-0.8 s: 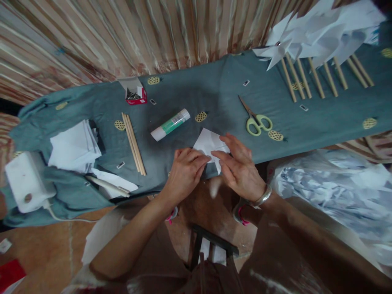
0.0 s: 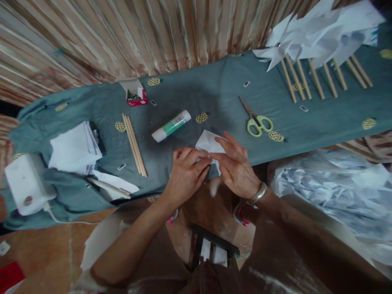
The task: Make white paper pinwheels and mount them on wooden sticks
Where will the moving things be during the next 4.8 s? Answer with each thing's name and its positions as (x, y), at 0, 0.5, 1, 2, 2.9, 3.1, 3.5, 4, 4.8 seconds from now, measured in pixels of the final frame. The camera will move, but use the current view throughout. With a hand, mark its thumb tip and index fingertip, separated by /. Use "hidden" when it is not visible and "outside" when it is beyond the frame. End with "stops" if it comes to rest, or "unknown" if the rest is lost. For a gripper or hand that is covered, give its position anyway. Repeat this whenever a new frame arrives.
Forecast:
white paper pinwheel: (211, 149) (208, 149) (212, 149) (213, 149) (214, 156) (214, 156) (214, 156) (215, 155) (220, 155)
left hand: (209, 166)/(212, 162) (210, 165)/(212, 163) (205, 160)/(208, 159) (214, 168)/(212, 168) (211, 175)/(215, 167) (212, 175)/(217, 168) (212, 173)/(218, 171) (212, 172)/(218, 170) (214, 168)/(216, 169)
right hand: (222, 163)/(209, 158) (219, 161)/(207, 157) (227, 148)/(217, 139) (238, 157)/(226, 152) (220, 168)/(219, 169) (220, 166)/(219, 168) stops

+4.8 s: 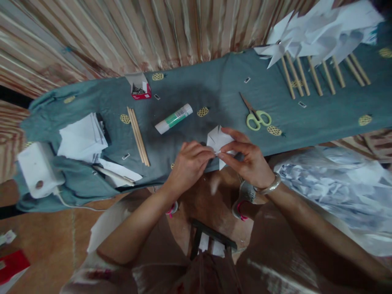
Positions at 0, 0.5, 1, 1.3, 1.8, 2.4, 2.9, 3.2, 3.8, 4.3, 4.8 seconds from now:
right hand: (220, 156)/(219, 156) (217, 161)/(214, 163) (217, 155)/(218, 158) (220, 155)/(221, 159) (226, 153)/(220, 152) (228, 152)/(220, 150) (227, 155)/(216, 152) (225, 157)/(215, 153) (224, 157)/(212, 154) (229, 143)/(224, 129) (233, 143)/(234, 133)

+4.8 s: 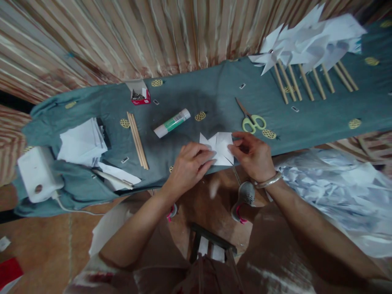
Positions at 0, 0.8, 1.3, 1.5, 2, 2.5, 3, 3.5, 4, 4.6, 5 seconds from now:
left hand: (212, 162)/(213, 155) (215, 162)/(215, 161) (206, 156)/(208, 155) (206, 158)/(208, 157) (199, 145)/(204, 136) (207, 143)/(212, 142) (210, 142)/(214, 142) (210, 143)/(214, 141) (210, 143)/(214, 141) (213, 142)/(215, 144) (212, 144)/(216, 144)
right hand: (230, 146)/(230, 136) (234, 160)/(225, 157) (228, 153)/(223, 145) (230, 154)/(221, 151) (233, 151)/(222, 147) (232, 150)/(221, 148) (230, 150)/(220, 148) (230, 150)/(220, 148) (229, 151)/(218, 147) (226, 151)/(215, 147) (226, 162)/(219, 151)

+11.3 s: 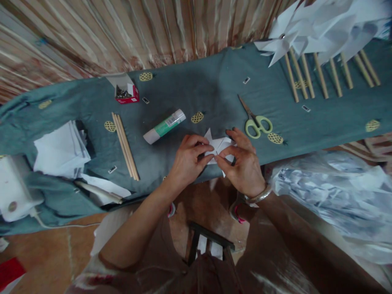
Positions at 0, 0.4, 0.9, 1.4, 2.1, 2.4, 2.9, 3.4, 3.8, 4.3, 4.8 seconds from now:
left hand: (214, 155)/(215, 151) (213, 155)/(215, 151) (213, 155)/(215, 151) (212, 155)/(215, 151) (215, 155)/(215, 155) (216, 163)/(216, 158) stops
right hand: (216, 156)/(219, 161) (215, 156)/(219, 159) (216, 156)/(219, 157) (218, 156)/(219, 154) (223, 159)/(213, 156) (227, 158)/(215, 155) (247, 147)/(240, 136) (235, 154)/(236, 154) (231, 155)/(229, 156) (226, 158)/(223, 157) (224, 158)/(222, 159)

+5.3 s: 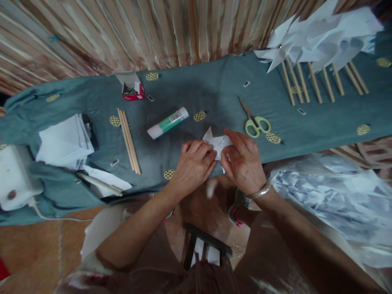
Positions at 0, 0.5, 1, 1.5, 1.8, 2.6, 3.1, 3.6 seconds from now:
white paper pinwheel: (217, 146) (218, 146) (218, 146) (220, 147) (222, 147) (224, 134) (239, 169) (241, 182)
left hand: (217, 161)/(217, 155) (218, 160)/(217, 155) (218, 159)/(218, 155) (218, 160)/(222, 153) (213, 157)/(224, 140) (213, 141)/(223, 124) (234, 172)/(265, 155) (229, 184)/(275, 175)
right hand: (224, 153)/(221, 156) (224, 153)/(221, 156) (223, 153)/(221, 157) (235, 149)/(232, 143) (242, 149)/(237, 143) (250, 150)/(245, 144) (242, 161)/(238, 160) (237, 180)/(231, 173)

